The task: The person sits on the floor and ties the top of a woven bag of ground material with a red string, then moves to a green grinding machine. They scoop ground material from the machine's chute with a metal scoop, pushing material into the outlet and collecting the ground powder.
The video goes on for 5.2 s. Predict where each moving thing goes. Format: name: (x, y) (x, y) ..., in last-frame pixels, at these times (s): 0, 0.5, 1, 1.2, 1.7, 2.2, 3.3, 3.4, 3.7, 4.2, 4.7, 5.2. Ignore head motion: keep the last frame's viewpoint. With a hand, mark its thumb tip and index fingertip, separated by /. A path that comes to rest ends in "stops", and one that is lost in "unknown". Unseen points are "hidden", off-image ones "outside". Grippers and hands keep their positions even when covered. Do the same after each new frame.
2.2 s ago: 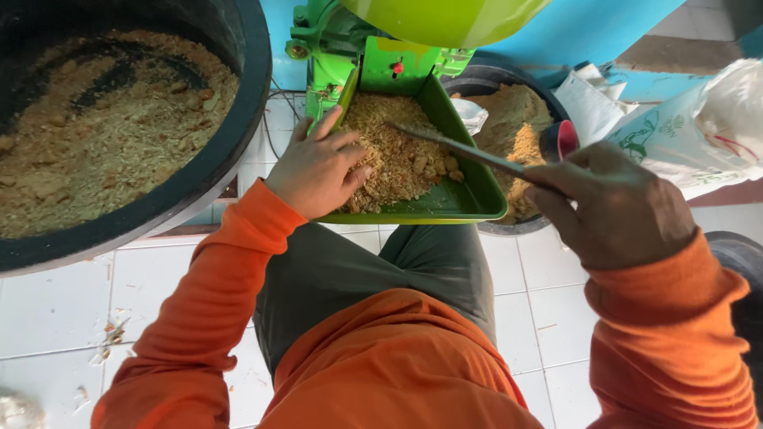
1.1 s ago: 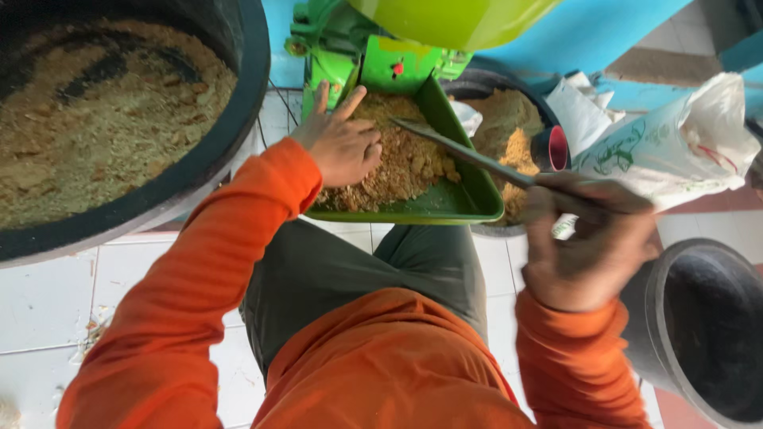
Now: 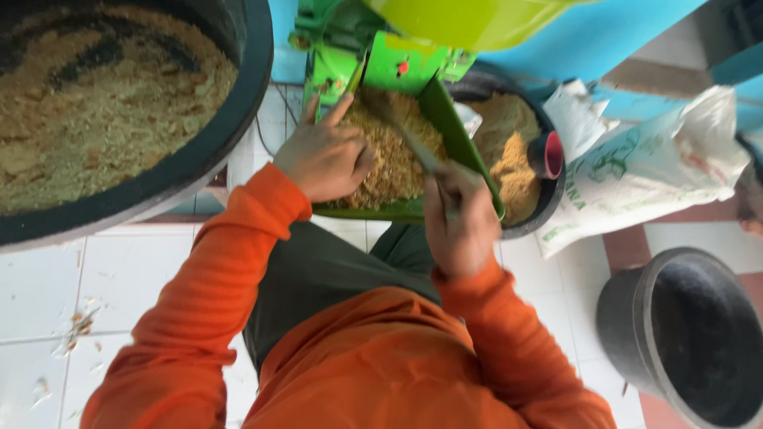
long wooden spatula: (417, 149) (456, 144) (449, 158) (452, 155) (500, 192) (484, 189) (463, 167) (461, 164) (467, 190) (472, 182) (464, 163) (478, 174)
left hand: (369, 160)/(347, 164) (370, 169)/(366, 162) (378, 175)/(390, 162) (377, 171)/(390, 168) (374, 150)/(384, 145) (359, 117)/(382, 115) (644, 162)/(647, 161) (638, 225)/(646, 222) (630, 288)/(655, 285) (623, 258)/(648, 250) (578, 225)/(588, 219) (346, 141)/(352, 124)
right hand: (432, 179)/(454, 173) (487, 182)/(512, 177) (469, 190)/(489, 191) (459, 186)/(480, 185) (517, 234)/(557, 239) (487, 234)/(520, 231) (462, 250)/(483, 238) (453, 259)/(471, 238) (443, 280)/(458, 256) (463, 249)/(474, 224) (446, 227)/(487, 200) (474, 203)/(505, 200)

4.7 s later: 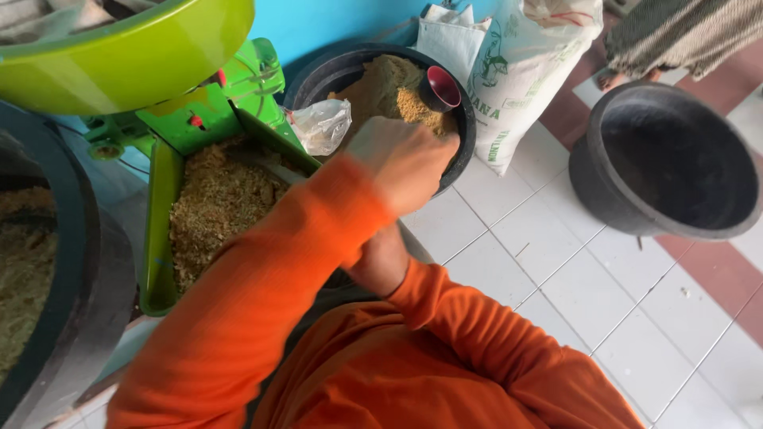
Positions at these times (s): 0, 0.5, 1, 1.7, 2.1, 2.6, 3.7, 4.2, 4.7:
long wooden spatula: (290, 176) (281, 189) (277, 193) (274, 196) (284, 205) (242, 179) (236, 179) (299, 201) (247, 201)
left hand: (430, 163)/(438, 151) (193, 217)/(192, 197) (202, 228)/(203, 207) (204, 232)/(207, 211) (205, 231)/(207, 207) (526, 72)/(555, 30) (466, 101)/(498, 39) (200, 219)/(191, 193) (208, 228)/(203, 200)
right hand: (321, 237)/(329, 196) (301, 215)/(318, 197) (297, 216)/(312, 202) (296, 224)/(309, 206) (310, 224)/(324, 212) (326, 247)/(335, 232) (306, 266)/(309, 243) (354, 224)/(367, 209) (284, 232)/(296, 221)

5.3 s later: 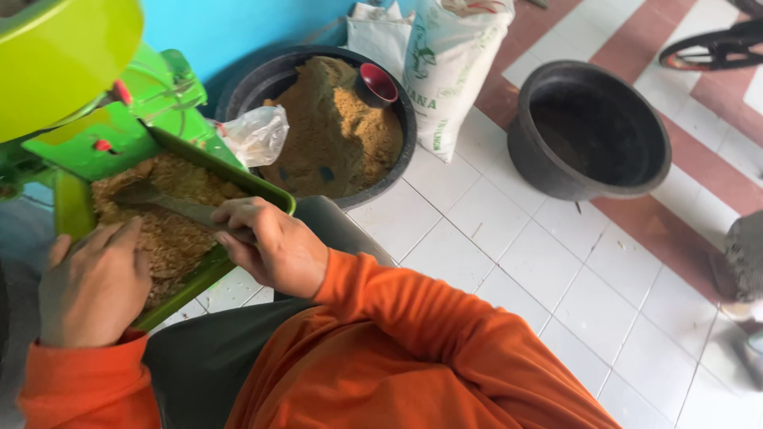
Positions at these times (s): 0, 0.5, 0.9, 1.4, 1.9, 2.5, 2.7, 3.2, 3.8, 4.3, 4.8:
long wooden spatula: (191, 211) (210, 213) (205, 199) (215, 212) (199, 200) (212, 200) (209, 197) (205, 195) (191, 203) (209, 197) (178, 212)
left hand: (140, 249)/(134, 221) (127, 252)/(124, 240) (128, 251)/(127, 239) (143, 248)/(137, 225) (142, 253)/(142, 232) (487, 61)/outside (491, 52)/(504, 3) (129, 252)/(124, 224) (147, 249)/(137, 244) (153, 250)/(149, 240) (157, 248)/(156, 251)
right hand: (222, 242)/(236, 222) (220, 246)/(231, 229) (221, 244)/(225, 221) (236, 239)/(250, 217) (235, 234)/(243, 218) (267, 262)/(265, 242) (249, 255)/(246, 235) (233, 229)/(239, 216) (212, 238)/(207, 217) (231, 230)/(234, 220) (219, 237)/(217, 226)

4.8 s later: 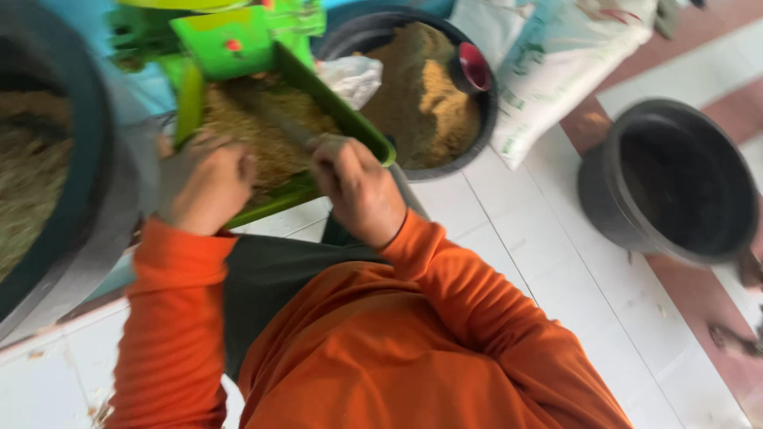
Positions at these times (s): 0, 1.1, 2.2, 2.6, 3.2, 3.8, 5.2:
long wooden spatula: (292, 129) (305, 114) (293, 122) (302, 119) (278, 114) (306, 118) (385, 149)
left hand: (246, 159)/(243, 162) (241, 161)/(243, 152) (241, 161)/(242, 155) (241, 160)/(243, 152) (242, 161)/(243, 160) (245, 155)/(246, 144) (293, 153)/(307, 144)
right hand: (317, 165)/(322, 154) (329, 162)/(329, 148) (317, 164)/(321, 153) (325, 155)/(334, 141) (308, 155)/(308, 142) (326, 162)/(325, 148) (423, 192)/(454, 179)

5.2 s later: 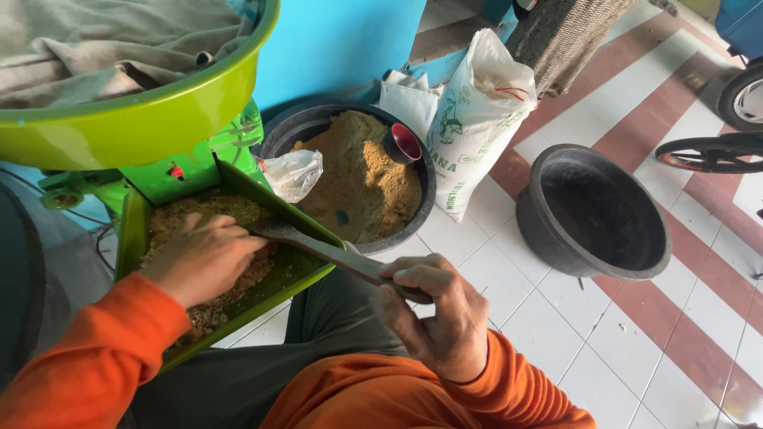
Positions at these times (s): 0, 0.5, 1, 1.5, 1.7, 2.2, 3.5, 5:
long wooden spatula: (340, 256) (342, 256) (352, 258) (272, 264) (251, 267) (231, 266) (257, 230) (238, 234)
left hand: (247, 259)/(260, 246) (226, 252)/(252, 247) (208, 231)/(206, 238) (168, 213)/(175, 194) (158, 243)/(158, 223) (183, 278)/(174, 258) (201, 243)/(211, 239) (170, 281)/(170, 261)
right hand: (382, 289)/(408, 274) (382, 284)/(404, 271) (403, 281)/(427, 271) (316, 297)/(321, 286) (291, 300)/(296, 287) (268, 297)/(282, 288) (300, 266)/(306, 258) (263, 277)/(262, 267)

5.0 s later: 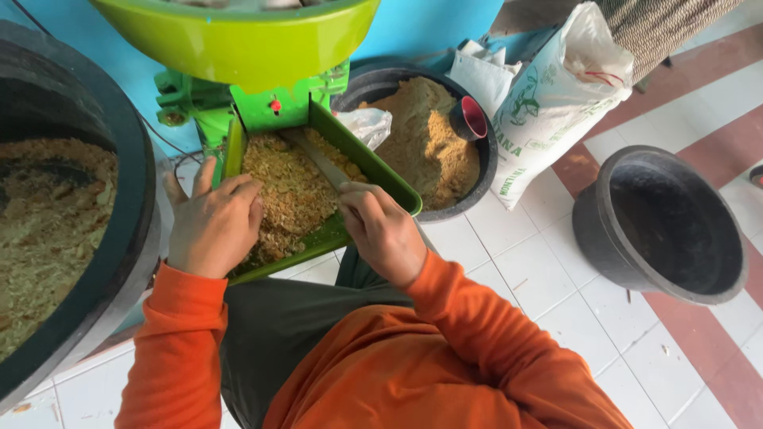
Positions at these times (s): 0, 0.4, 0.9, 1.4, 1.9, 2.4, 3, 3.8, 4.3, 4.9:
long wooden spatula: (330, 169) (328, 173) (322, 179) (374, 191) (339, 168) (356, 180) (375, 188) (363, 212) (342, 200) (332, 195)
left hand: (254, 205)/(256, 188) (255, 205)/(256, 192) (261, 207)/(260, 194) (269, 206)/(265, 205) (267, 207)/(263, 206) (262, 203)/(261, 192) (252, 173)/(252, 175) (294, 209)/(297, 191) (302, 208)/(301, 188) (304, 212)/(299, 192)
right hand: (344, 214)/(347, 203) (347, 205)/(351, 198) (346, 214)/(347, 206) (426, 226)/(432, 223) (367, 199)/(371, 194) (399, 221)/(408, 216) (406, 227)/(428, 218) (417, 271)/(428, 262) (453, 233)/(455, 226) (448, 206)/(441, 185)

